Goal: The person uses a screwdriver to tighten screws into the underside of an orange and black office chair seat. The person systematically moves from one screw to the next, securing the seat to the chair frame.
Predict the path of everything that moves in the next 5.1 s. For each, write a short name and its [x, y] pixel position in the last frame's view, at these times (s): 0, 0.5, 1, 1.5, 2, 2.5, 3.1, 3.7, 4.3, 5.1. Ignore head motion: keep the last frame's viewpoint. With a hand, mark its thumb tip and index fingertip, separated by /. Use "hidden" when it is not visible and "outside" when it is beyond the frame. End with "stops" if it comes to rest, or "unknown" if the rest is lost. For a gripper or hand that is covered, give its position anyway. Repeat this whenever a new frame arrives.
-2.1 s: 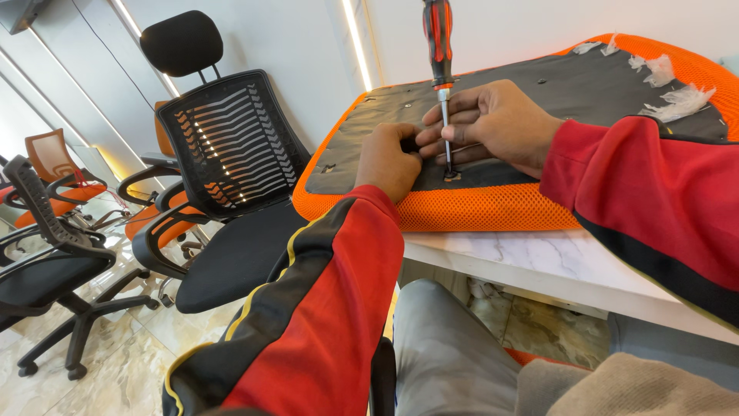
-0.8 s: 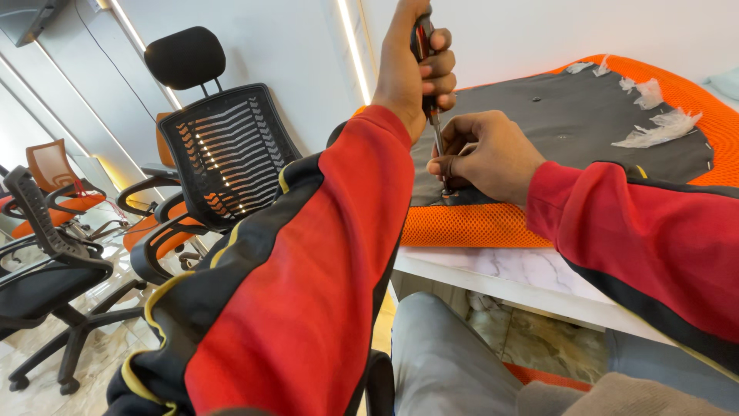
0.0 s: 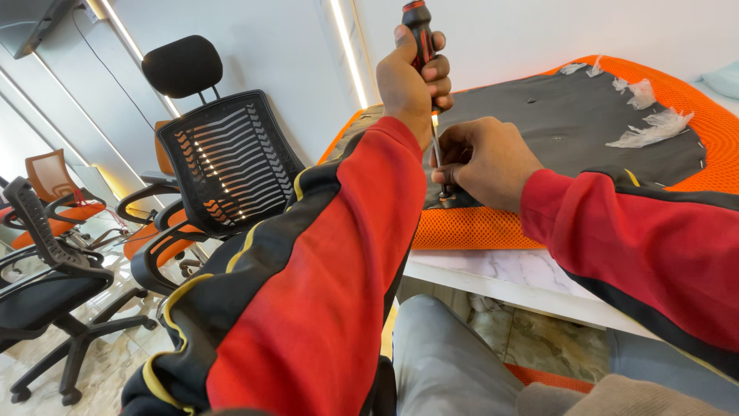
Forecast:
red and black screwdriver: [431, 98] [442, 66] [436, 77] [450, 81] [445, 64] [443, 88] [440, 50] [430, 99] [606, 60] [599, 57]
orange and black chair seat: [536, 148] [536, 148] [536, 148] [536, 148] [536, 148] [536, 148] [536, 148] [536, 148] [510, 157] [516, 153]
left hand: [399, 27]/[439, 47] [418, 34]/[459, 40] [403, 37]/[451, 73] [422, 30]/[469, 65] [430, 53]/[467, 71] [425, 50]/[459, 81] outside/[457, 38] [400, 6]/[441, 55] [512, 167]/[488, 144] [527, 163]/[496, 141]
right hand: [443, 174]/[441, 166] [445, 164]/[453, 162] [447, 171]/[446, 159] [448, 168]/[461, 166] [459, 173]/[467, 168] [453, 175]/[456, 164] [444, 169]/[444, 161] [436, 180]/[443, 177] [556, 95]/[560, 99] [571, 115]/[571, 115]

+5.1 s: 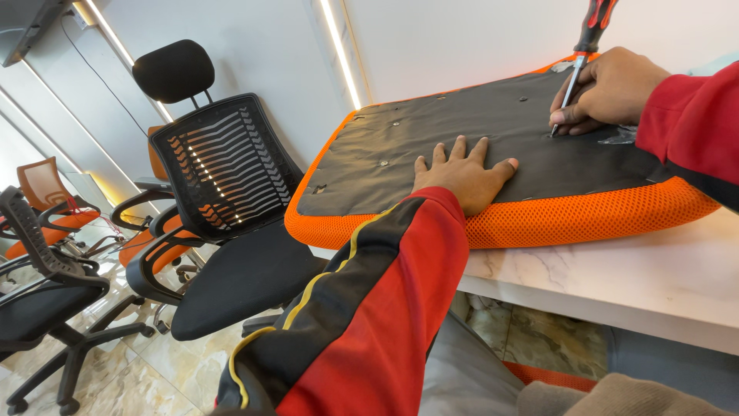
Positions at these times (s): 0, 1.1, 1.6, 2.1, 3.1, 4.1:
red and black screwdriver: [583, 55] [516, 99] [588, 56] [605, 54] [503, 71] [480, 85]
orange and black chair seat: [502, 153] [493, 219] [494, 225] [495, 227] [413, 217] [405, 221]
left hand: [515, 162]/[484, 140] [501, 187]/[486, 153] [536, 174]/[512, 139] [588, 174]/[564, 137] [486, 190]/[476, 155] [487, 126]/[496, 108]
right hand: [557, 113]/[557, 113] [505, 190]/[518, 192] [557, 130]/[566, 136] [574, 123]/[580, 122] [491, 153]/[494, 152] [491, 159]/[489, 155]

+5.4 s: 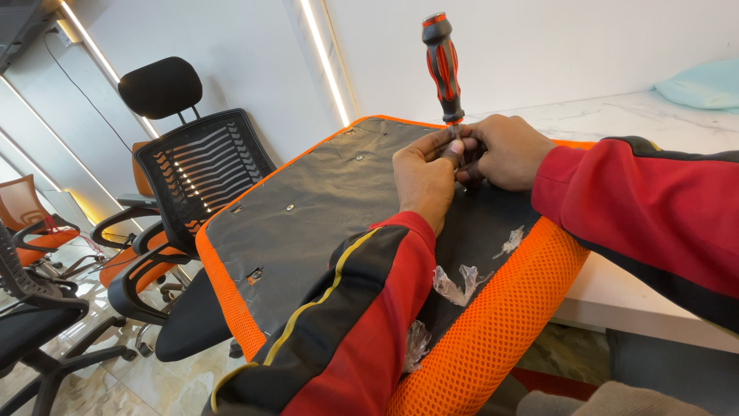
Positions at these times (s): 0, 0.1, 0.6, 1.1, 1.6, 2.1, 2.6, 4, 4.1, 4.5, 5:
red and black screwdriver: [450, 102] [450, 102] [447, 94] [457, 92] [454, 86] [439, 87] [443, 106] [392, 100] [409, 80] [468, 94] [451, 100]
orange and black chair seat: [387, 233] [387, 233] [387, 233] [387, 233] [387, 233] [387, 233] [387, 233] [407, 274] stops
left hand: [461, 142]/[467, 128] [460, 141]/[468, 128] [453, 84]/[455, 64] [468, 85]/[474, 76] [481, 49]/[478, 85] [473, 69]/[456, 89] [468, 42]/[464, 63] [402, 57]/[420, 74] [417, 47]/[435, 70] [479, 23]/[497, 15] [496, 94]/[431, 67]
right hand: [461, 165]/[450, 154] [461, 168]/[453, 155] [466, 178]/[460, 160] [473, 167]/[477, 166] [469, 166]/[476, 159] [459, 183]/[461, 174] [458, 182]/[460, 181] [471, 183]/[467, 179] [470, 178]/[467, 167] [468, 183]/[468, 178] [458, 182]/[459, 181]

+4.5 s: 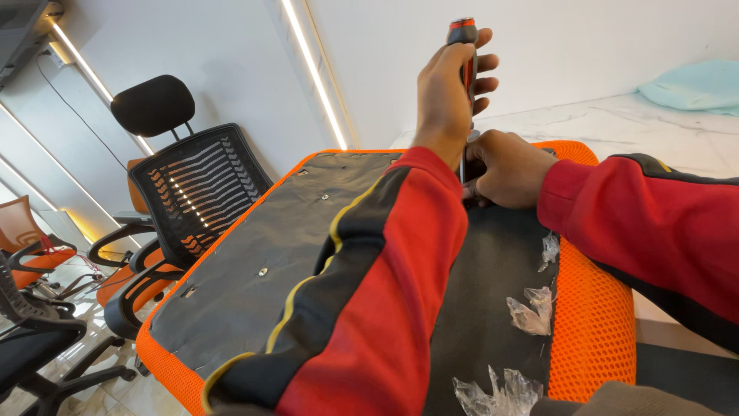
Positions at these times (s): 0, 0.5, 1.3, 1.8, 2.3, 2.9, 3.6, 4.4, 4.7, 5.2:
red and black screwdriver: [466, 102] [449, 108] [466, 110] [497, 92] [516, 91] [514, 94] [533, 88] [525, 82] [523, 83] [509, 91]
orange and black chair seat: [404, 277] [404, 277] [418, 264] [445, 250] [451, 236] [429, 232] [439, 213] [443, 218] [442, 224] [438, 224]
small black screw: hidden [466, 205] [476, 195] [507, 178] [506, 178] [505, 178] [513, 168] [520, 167] [520, 167] [518, 173]
left hand: [477, 34]/[494, 26] [493, 102]/[430, 76] [456, 206]/[430, 180] [493, 177]/[473, 154] [606, 208]/[527, 174] [641, 296]/[596, 239] [591, 279]/[584, 210] [490, 184]/[489, 162] [529, 189]/[515, 161] [525, 188]/[515, 171]
right hand: [466, 189]/[466, 184] [457, 188]/[458, 187] [469, 182]/[472, 180] [502, 163]/[504, 161] [513, 160]/[513, 156] [506, 163]/[504, 163] [517, 150]/[513, 156] [515, 124]/[508, 128] [508, 120]/[507, 124] [517, 127]/[505, 128]

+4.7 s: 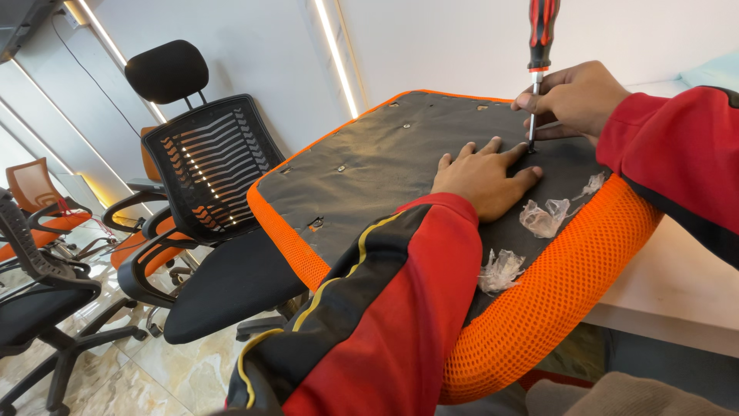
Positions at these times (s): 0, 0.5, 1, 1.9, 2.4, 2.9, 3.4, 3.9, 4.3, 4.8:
red and black screwdriver: [539, 60] [524, 68] [544, 63] [548, 63] [535, 64] [538, 62] [534, 61] [544, 60] [544, 60] [522, 67]
left hand: [540, 171]/[526, 142] [536, 170]/[526, 153] [529, 171]/[520, 158] stops
right hand: [521, 99]/[520, 103] [530, 107]/[518, 107] [538, 106]/[528, 102] [539, 108]/[527, 102] [543, 102]/[524, 98] [536, 106]/[520, 96] [528, 99]/[522, 95] [529, 97]/[525, 96] [530, 98]/[525, 92] [539, 99]/[522, 93]

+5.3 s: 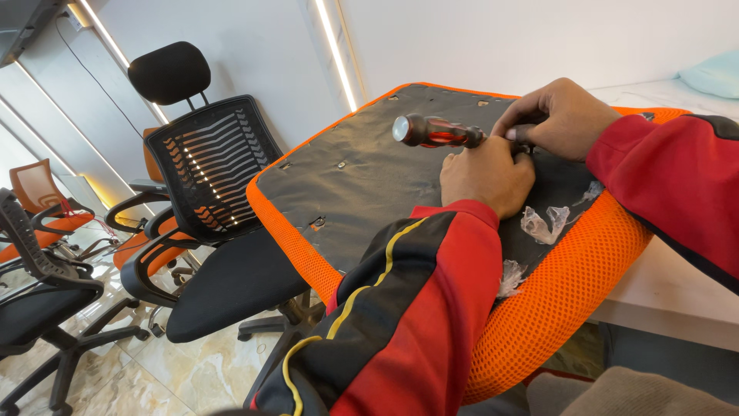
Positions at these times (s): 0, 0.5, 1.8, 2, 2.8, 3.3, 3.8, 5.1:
red and black screwdriver: [456, 135] [450, 138] [571, 45] [556, 54] [545, 57] [553, 57] [543, 56] [550, 51]
left hand: [521, 157]/[512, 164] [493, 160]/[497, 155] [524, 172]/[532, 160] [553, 179]/[546, 157] [573, 186]/[554, 147] [576, 180]/[552, 144] stops
right hand: [515, 137]/[496, 135] [509, 130]/[483, 127] [544, 99]/[539, 99] [539, 107]/[533, 110] [531, 108]/[526, 97] [542, 96]/[529, 86] [536, 95]/[526, 89] [538, 91]/[524, 89]

